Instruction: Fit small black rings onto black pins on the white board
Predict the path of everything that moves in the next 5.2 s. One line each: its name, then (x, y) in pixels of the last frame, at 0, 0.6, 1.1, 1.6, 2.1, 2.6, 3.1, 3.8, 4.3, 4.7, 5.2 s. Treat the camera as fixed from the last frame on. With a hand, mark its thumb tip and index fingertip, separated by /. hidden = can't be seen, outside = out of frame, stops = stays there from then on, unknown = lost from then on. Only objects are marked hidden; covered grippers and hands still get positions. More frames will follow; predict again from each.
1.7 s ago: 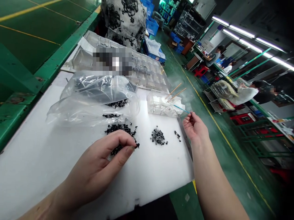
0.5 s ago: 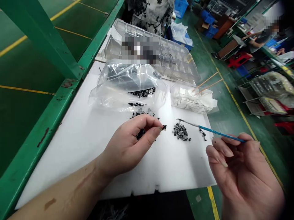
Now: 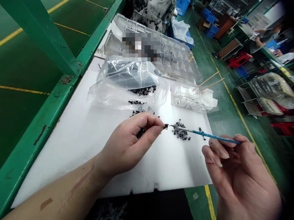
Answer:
thin blue-handled brush: (205, 134) (217, 132) (207, 134) (233, 107) (214, 103) (215, 105) stops
small black pin: (166, 126) (166, 126) (167, 127) (160, 129) (160, 129) (160, 130) (166, 129) (172, 135) (172, 140) (172, 141) (169, 139)
small black ring: hidden hidden hidden hidden hidden (191, 138) (195, 140) (175, 135) (175, 141) stops
left hand: (158, 127)/(162, 129) (158, 127)/(163, 130) (160, 128)/(163, 130) (156, 126)/(160, 130) (156, 127)/(157, 129) (155, 128)/(156, 129) (160, 128)/(163, 133) (166, 135)/(169, 140) (165, 137)/(173, 146) (164, 137)/(168, 141) (168, 135)/(168, 139)
right hand: (242, 143)/(236, 140) (255, 144)/(248, 138) (241, 140)/(235, 138) (261, 116)/(256, 119) (231, 106)/(227, 112) (194, 140)/(191, 137) (197, 139)/(196, 141) (176, 142)/(184, 135) (169, 144)/(172, 134) (171, 147)/(173, 143) (175, 144)/(173, 140)

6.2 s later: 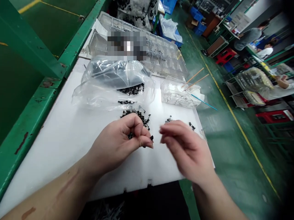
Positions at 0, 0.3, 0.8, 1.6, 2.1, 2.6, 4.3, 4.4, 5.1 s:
thin blue-handled brush: (201, 101) (201, 101) (201, 101) (199, 99) (201, 123) (187, 132) hidden (204, 100) (203, 102)
small black pin: (151, 138) (150, 139) (154, 138) (153, 135) (151, 129) (151, 130) (151, 133) (151, 133) (154, 133)
left hand: (148, 137)/(134, 138) (152, 140)/(137, 139) (151, 136)/(138, 137) (144, 130)/(130, 137) (144, 128)/(129, 136) (145, 129)/(130, 136) (142, 128)/(128, 137) (142, 128)/(129, 137) (145, 131)/(131, 139)
right hand: (165, 140)/(161, 129) (152, 141)/(147, 139) (162, 138)/(162, 128) (213, 101)/(211, 103) (234, 126)/(226, 125) (218, 131)/(212, 132) unknown

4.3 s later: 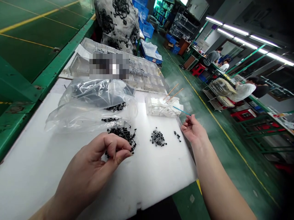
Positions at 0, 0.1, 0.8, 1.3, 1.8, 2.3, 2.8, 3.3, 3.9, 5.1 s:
small black pin: (132, 152) (133, 152) (135, 152) (134, 153) (134, 155) (134, 156) (134, 156) (138, 159) (181, 136) hidden
small black ring: hidden hidden (168, 145) (144, 153) (136, 155) (135, 156) (136, 158) (143, 161) hidden hidden
left hand: (124, 147)/(108, 160) (123, 147)/(109, 160) (127, 150)/(111, 162) (129, 152)/(111, 163) (131, 152)/(112, 165) (130, 154)/(112, 168) (123, 153)/(115, 174) (127, 156)/(121, 168) (124, 152)/(123, 161) (126, 140)/(125, 143)

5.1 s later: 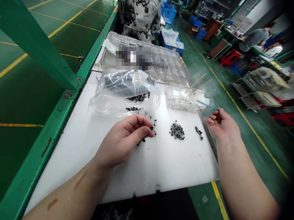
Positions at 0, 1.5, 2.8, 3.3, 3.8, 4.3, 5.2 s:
thin blue-handled brush: (206, 105) (194, 134) (214, 104) (206, 104) stops
small black pin: (152, 128) (158, 133) (157, 133) (158, 133) (159, 133) (159, 134) (164, 142)
small black ring: hidden hidden hidden hidden (184, 138) (184, 136) (166, 142)
left hand: (152, 126)/(151, 129) (158, 134)/(152, 131) (155, 132)/(149, 133) (155, 131)/(151, 132) (156, 131)/(153, 132) (156, 134)/(154, 133) (158, 140)/(161, 142)
right hand: (219, 102)/(219, 112) (223, 134)/(220, 133) (231, 104)/(230, 112) (224, 109)/(223, 118) (185, 140)/(182, 139) (185, 137)/(184, 138) (167, 146)/(167, 142)

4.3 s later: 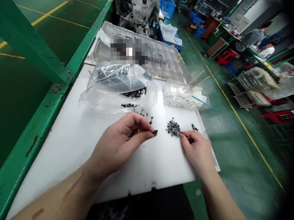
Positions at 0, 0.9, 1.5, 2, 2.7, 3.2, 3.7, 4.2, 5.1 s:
thin blue-handled brush: (203, 102) (203, 102) (203, 102) (203, 102) (203, 101) (217, 101) (195, 139) (190, 139) (189, 140)
small black pin: (155, 132) (160, 140) (156, 137) (154, 138) (154, 136) (155, 137) (155, 139) stops
small black ring: (180, 134) (162, 140) (161, 141) (156, 145) hidden hidden hidden hidden hidden
left hand: (152, 131)/(150, 131) (154, 137)/(157, 140) (153, 137)/(155, 139) (156, 136)/(150, 129) (151, 136)/(151, 131) (154, 137)/(150, 130) (154, 139)/(138, 136) (154, 140)/(140, 136) (155, 141)/(140, 138)
right hand: (181, 134)/(180, 136) (163, 144)/(163, 140) (162, 144)/(160, 140) (156, 149)/(153, 143) (216, 105)/(214, 112) (244, 110)/(234, 119) (231, 137)/(227, 137) (226, 137)/(222, 135) (223, 137)/(219, 134)

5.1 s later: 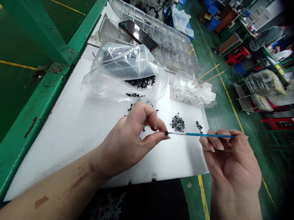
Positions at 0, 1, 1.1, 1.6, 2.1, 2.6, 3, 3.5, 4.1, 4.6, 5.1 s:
thin blue-handled brush: (202, 135) (203, 135) (204, 135) (200, 135) (210, 134) (217, 97) (215, 100) (220, 99) stops
small black ring: hidden hidden hidden hidden hidden hidden hidden hidden (183, 132) (186, 132) (183, 141)
left hand: (163, 133)/(150, 129) (163, 133)/(150, 128) (163, 133)/(150, 128) (164, 133)/(151, 128) (162, 133)/(151, 128) (156, 128)/(147, 128) (157, 128)/(146, 129) (160, 131)/(148, 128) (163, 133)/(150, 130) (161, 133)/(150, 130) (163, 134)/(152, 131)
right hand: (238, 135)/(232, 133) (243, 137)/(236, 135) (246, 138)/(239, 135) (234, 136)/(231, 133) (249, 137)/(245, 133) (233, 103)/(228, 105) (230, 105)/(223, 108) (188, 133)/(187, 130) (184, 133)/(182, 133) (189, 132)/(187, 134) (180, 143)/(184, 139)

